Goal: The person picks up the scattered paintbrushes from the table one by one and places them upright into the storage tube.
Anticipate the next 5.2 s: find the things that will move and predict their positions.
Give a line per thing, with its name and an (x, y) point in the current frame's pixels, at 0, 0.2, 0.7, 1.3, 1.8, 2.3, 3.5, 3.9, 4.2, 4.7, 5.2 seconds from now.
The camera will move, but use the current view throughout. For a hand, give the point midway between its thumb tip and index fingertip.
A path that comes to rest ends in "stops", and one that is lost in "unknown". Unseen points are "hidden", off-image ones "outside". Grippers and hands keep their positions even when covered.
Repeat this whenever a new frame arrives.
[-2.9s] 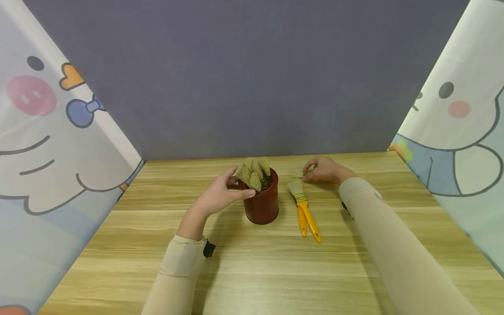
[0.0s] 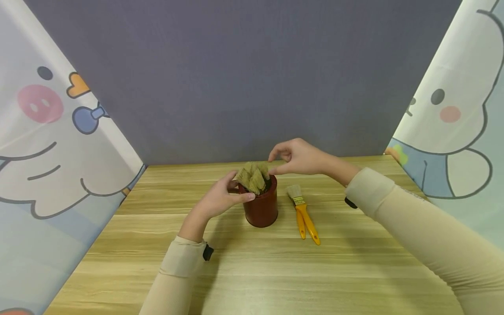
wide yellow-handled paintbrush: (304, 213) (304, 213) (304, 214) (328, 212) (339, 202) (336, 201) (311, 160) (292, 144) (277, 148) (270, 159) (270, 167)
right hand: (269, 170) (278, 171) (294, 203) (315, 209) (326, 202) (323, 203) (316, 158) (303, 135) (281, 137) (271, 151) (269, 159)

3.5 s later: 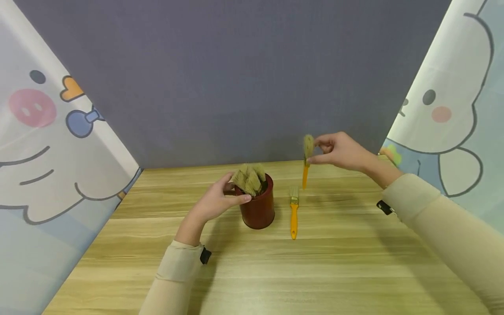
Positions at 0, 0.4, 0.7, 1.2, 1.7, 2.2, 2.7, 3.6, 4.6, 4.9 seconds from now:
wide yellow-handled paintbrush: (307, 161) (288, 145) (274, 149) (267, 160) (266, 168) (260, 181) (258, 184) hidden hidden hidden
narrow yellow-handled paintbrush: (295, 213) (295, 213) (295, 213) (295, 213) (295, 213) (295, 213) (295, 213) (295, 213) (305, 213) (317, 202)
right hand: (312, 158) (298, 136) (277, 138) (268, 152) (265, 160) (262, 181) (263, 182) (286, 184) (300, 208) (316, 205)

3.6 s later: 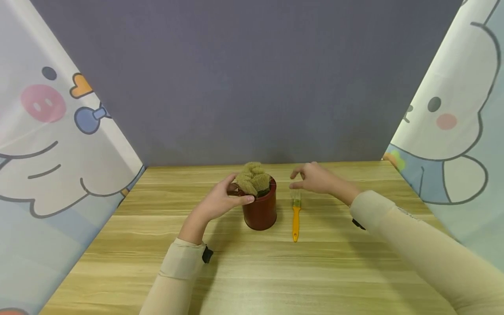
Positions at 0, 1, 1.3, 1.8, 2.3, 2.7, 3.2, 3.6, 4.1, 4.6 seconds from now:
narrow yellow-handled paintbrush: (296, 215) (310, 215) (321, 205) (325, 201) (322, 199) (323, 198) (326, 189) (297, 168) (280, 150) (274, 157)
right hand: (290, 185) (303, 210) (319, 208) (317, 209) (315, 208) (316, 203) (313, 187) (306, 163) (296, 141) (281, 149)

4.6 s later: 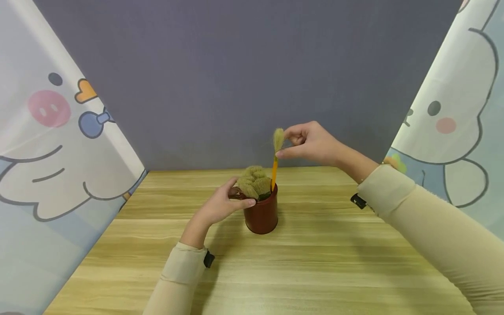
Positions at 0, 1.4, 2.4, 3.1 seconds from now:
narrow yellow-handled paintbrush: (276, 161) (271, 182) hidden hidden
dark red storage tube: (261, 211) (261, 211) (261, 211) (279, 214)
left hand: (247, 188) (248, 188) (247, 188) (267, 188)
right hand: (283, 153) (268, 183) (270, 187) (291, 190)

